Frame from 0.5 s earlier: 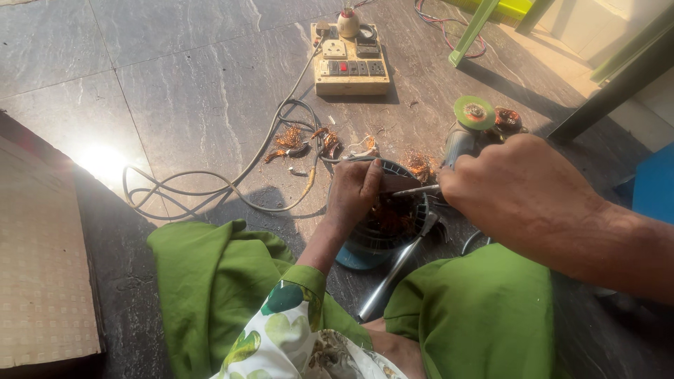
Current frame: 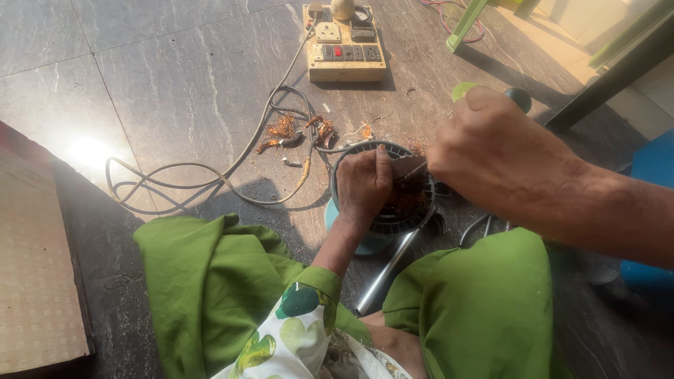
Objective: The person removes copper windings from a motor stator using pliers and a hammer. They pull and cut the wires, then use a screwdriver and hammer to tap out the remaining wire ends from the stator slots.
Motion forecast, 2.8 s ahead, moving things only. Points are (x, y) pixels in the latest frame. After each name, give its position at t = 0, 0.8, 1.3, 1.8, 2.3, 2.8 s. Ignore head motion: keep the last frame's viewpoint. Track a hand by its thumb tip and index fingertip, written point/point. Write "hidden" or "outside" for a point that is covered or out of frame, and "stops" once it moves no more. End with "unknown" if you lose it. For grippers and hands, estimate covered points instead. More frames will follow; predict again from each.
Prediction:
screwdriver with green handle: (422, 167) (424, 184) (451, 167) (449, 186) (440, 202) (440, 187)
rusty motor stator with copper windings: (401, 169) (409, 173) (410, 179) (407, 189) (403, 196) (399, 186)
left hand: (381, 145)/(386, 175) (390, 151)/(390, 181) (396, 155)/(394, 184) (393, 168)/(385, 196) (387, 174)/(376, 200) (383, 162)/(381, 191)
right hand: (477, 151)/(506, 156) (471, 176)/(501, 183) (464, 162)/(498, 152) (455, 173)/(477, 175) (443, 189)/(455, 200) (458, 185)/(489, 180)

